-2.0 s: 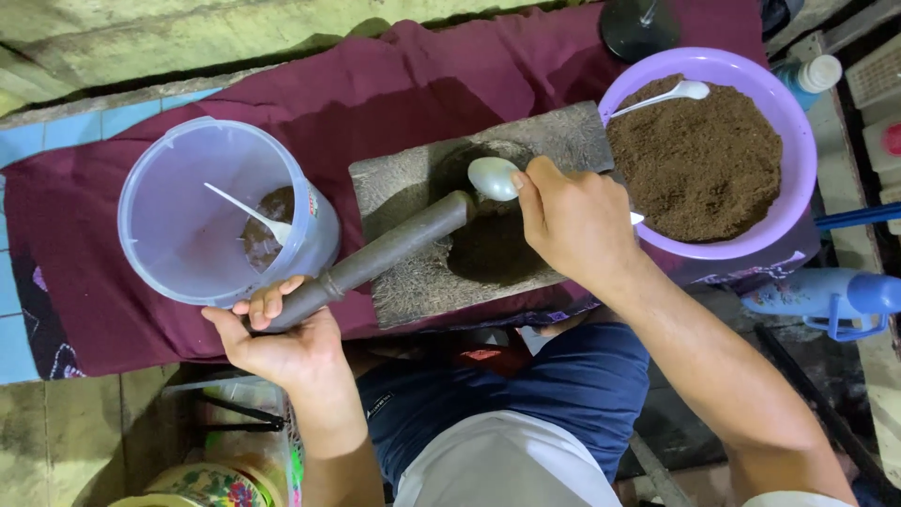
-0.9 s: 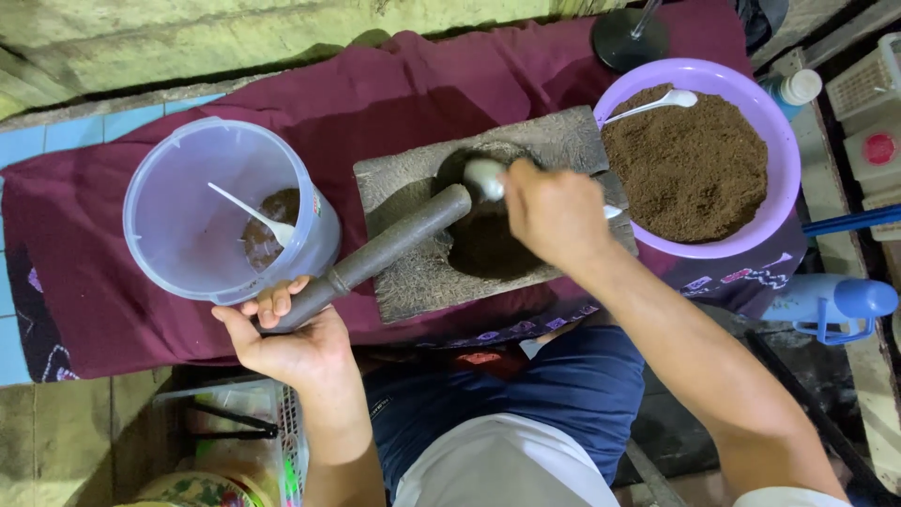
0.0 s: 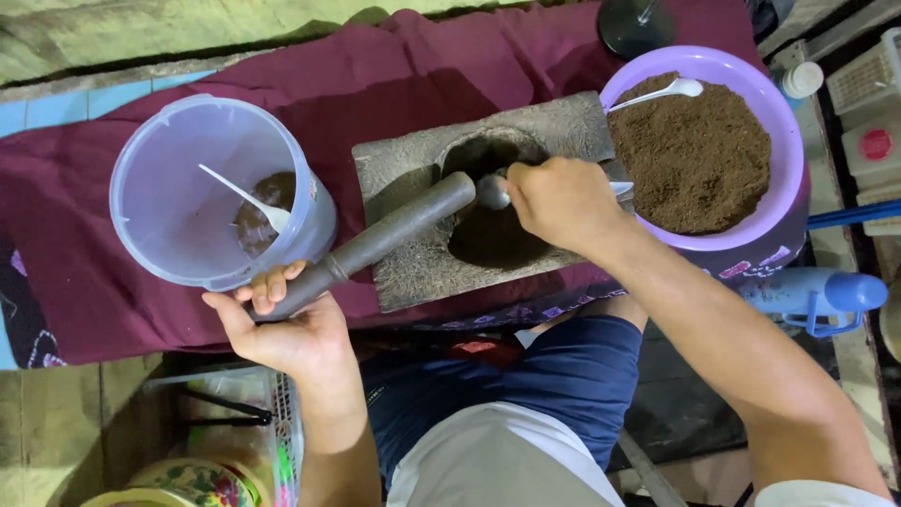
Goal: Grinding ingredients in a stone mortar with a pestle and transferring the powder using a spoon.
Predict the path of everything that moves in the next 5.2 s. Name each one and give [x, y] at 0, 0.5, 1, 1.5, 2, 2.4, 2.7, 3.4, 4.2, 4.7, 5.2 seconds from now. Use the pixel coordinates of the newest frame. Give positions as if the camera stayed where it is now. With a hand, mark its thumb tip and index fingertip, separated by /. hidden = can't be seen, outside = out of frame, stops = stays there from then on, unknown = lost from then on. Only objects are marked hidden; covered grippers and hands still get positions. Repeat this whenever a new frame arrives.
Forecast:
dark gray pestle: [366, 248] [343, 236] [343, 234] [364, 246] [371, 240] [372, 238] [374, 239] [377, 237] [361, 230] stops
metal spoon: [510, 192] [517, 153] [540, 156] [537, 173] [559, 180] [554, 189] [553, 190] [530, 214] [495, 205] [482, 230] [497, 204]
left hand: [207, 295]/[242, 304] [244, 286]/[237, 280] [236, 280]/[243, 279] [215, 260]/[271, 286] [223, 271]/[270, 291] [223, 271]/[270, 289] [223, 273]/[272, 292] [220, 277]/[271, 291] [265, 269]/[254, 266] stops
right hand: [510, 183]/[530, 197] [526, 167]/[517, 155] [565, 183]/[543, 171] [579, 177]/[574, 182] [584, 191]/[578, 201] [582, 198]/[572, 205] [587, 208]/[579, 210] [568, 219]/[559, 216] [536, 211]/[522, 208] [507, 232]/[504, 238] [515, 205]/[520, 217]

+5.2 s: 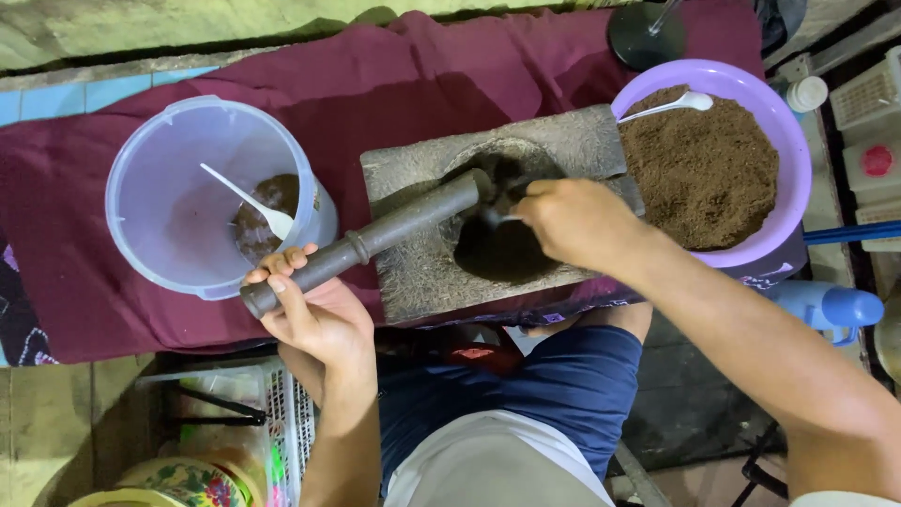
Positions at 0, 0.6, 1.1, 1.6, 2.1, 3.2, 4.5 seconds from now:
metal spoon: [510, 217] [527, 193] [516, 197] [509, 196] [515, 202] [517, 168] [509, 194]
right hand: [528, 219]/[532, 230] [557, 208]/[549, 210] [546, 198]/[546, 203] [540, 192]/[540, 198] [554, 206]/[550, 211] [551, 173]/[553, 178] [542, 193]/[539, 192]

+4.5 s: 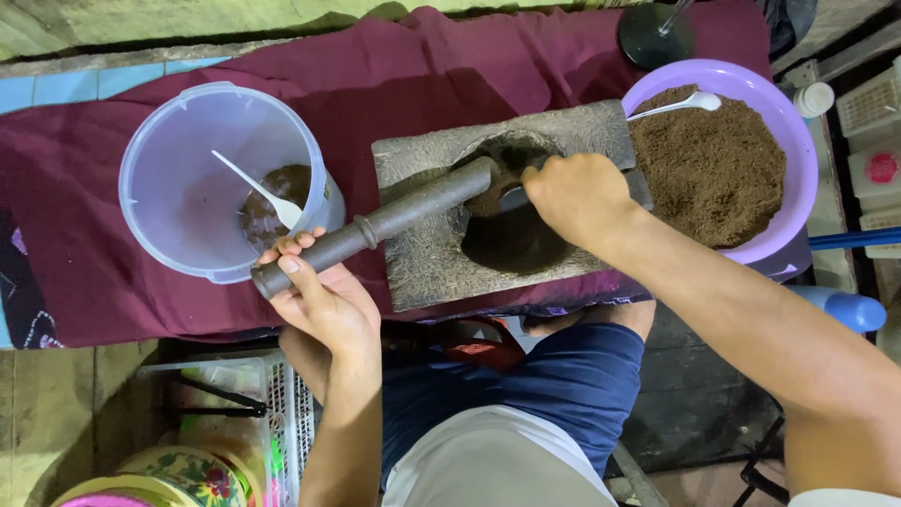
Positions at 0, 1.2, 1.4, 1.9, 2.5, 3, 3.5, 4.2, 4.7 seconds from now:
metal spoon: [517, 187] [518, 192] [529, 164] [510, 175] [509, 201] [530, 156] [535, 186] [520, 188] [521, 182]
left hand: [286, 260]/[269, 254] [284, 256]/[271, 251] [286, 255]/[271, 249] [285, 256]/[270, 248] [282, 255]/[270, 250] [283, 254]/[271, 250] [280, 256]/[269, 250] [276, 258]/[270, 256] [239, 253]/[283, 270]
right hand: [549, 186]/[546, 186] [555, 193]/[539, 191] [566, 174]/[556, 174] [545, 178]/[530, 175] [547, 201]/[531, 202] [574, 169]/[560, 169] [573, 191]/[560, 187] [553, 192]/[540, 191] [553, 187]/[544, 183]

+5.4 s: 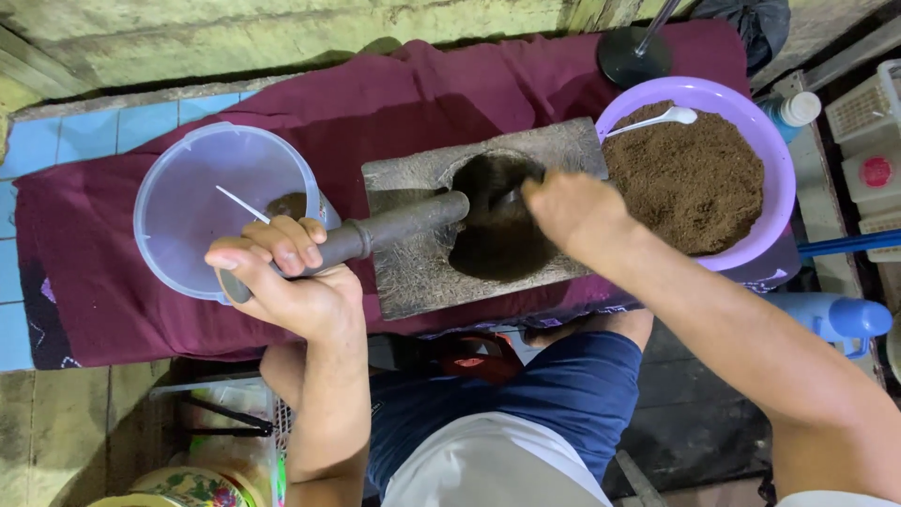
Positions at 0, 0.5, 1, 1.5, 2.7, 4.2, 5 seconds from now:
dark gray pestle: [355, 238] [450, 212] [465, 221] [471, 229] [485, 243] [437, 256] [442, 239]
metal spoon: [515, 194] [556, 92] [519, 95] [519, 96] [520, 103] [527, 123] [532, 162]
left hand: [213, 254]/[264, 271] [459, 176]/[451, 184] [470, 190]/[472, 227] [475, 194]/[468, 248] [510, 222]/[475, 264] [456, 220]/[436, 283] [471, 205]/[445, 267]
right hand: [554, 209]/[544, 210] [583, 116]/[592, 149] [536, 108]/[541, 122] [536, 109]/[539, 119] [536, 113]/[547, 131] [569, 148]/[550, 126] [572, 188]/[576, 195]

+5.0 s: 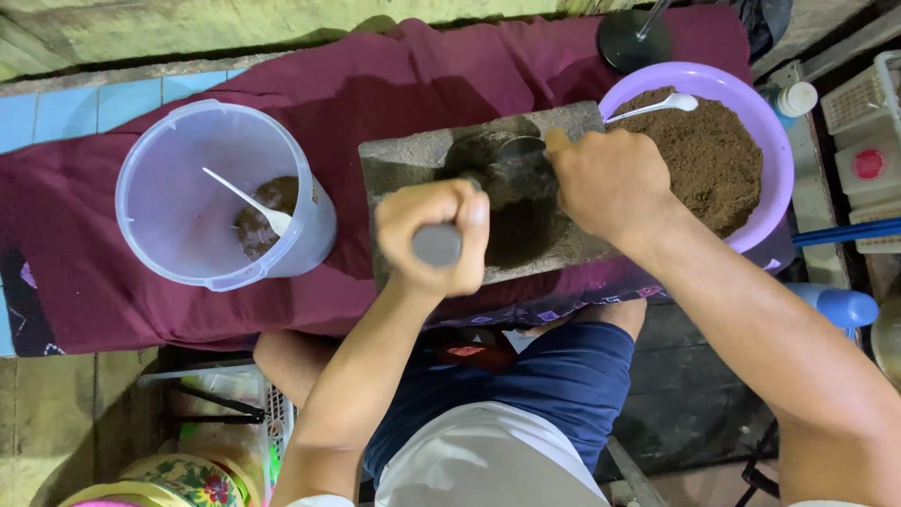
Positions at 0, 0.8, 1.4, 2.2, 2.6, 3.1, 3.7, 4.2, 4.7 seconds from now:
dark gray pestle: [449, 223] [485, 237] [494, 227] [473, 232] [480, 224] [463, 249] [476, 215] [468, 226] [470, 225]
metal spoon: [538, 144] [569, 31] [547, 52] [541, 67] [537, 66] stops
left hand: [481, 186]/[451, 252] [528, 212]/[479, 250] [528, 208]/[486, 247] [494, 208]/[457, 250] [509, 199]/[464, 240] [486, 243]/[439, 290] [508, 201]/[459, 247] [484, 197]/[444, 253] [488, 189]/[462, 244]
right hand: [579, 172]/[583, 179] [594, 63]/[583, 72] [560, 78]/[559, 84] [555, 87]/[555, 93] stops

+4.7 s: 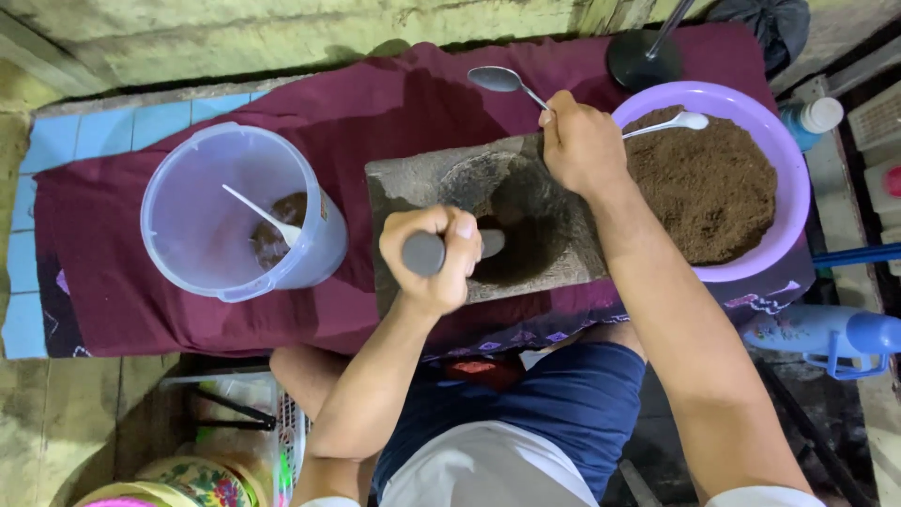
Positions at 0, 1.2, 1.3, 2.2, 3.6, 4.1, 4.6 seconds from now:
dark gray pestle: [453, 249] [463, 255] [462, 266] [461, 257] [468, 256] [491, 261] [469, 229]
left hand: [469, 216]/[448, 268] [488, 229]/[454, 270] [489, 246]/[450, 291] [484, 230]/[448, 270] [499, 233]/[464, 283] [534, 240]/[489, 277] [493, 225]/[456, 264]

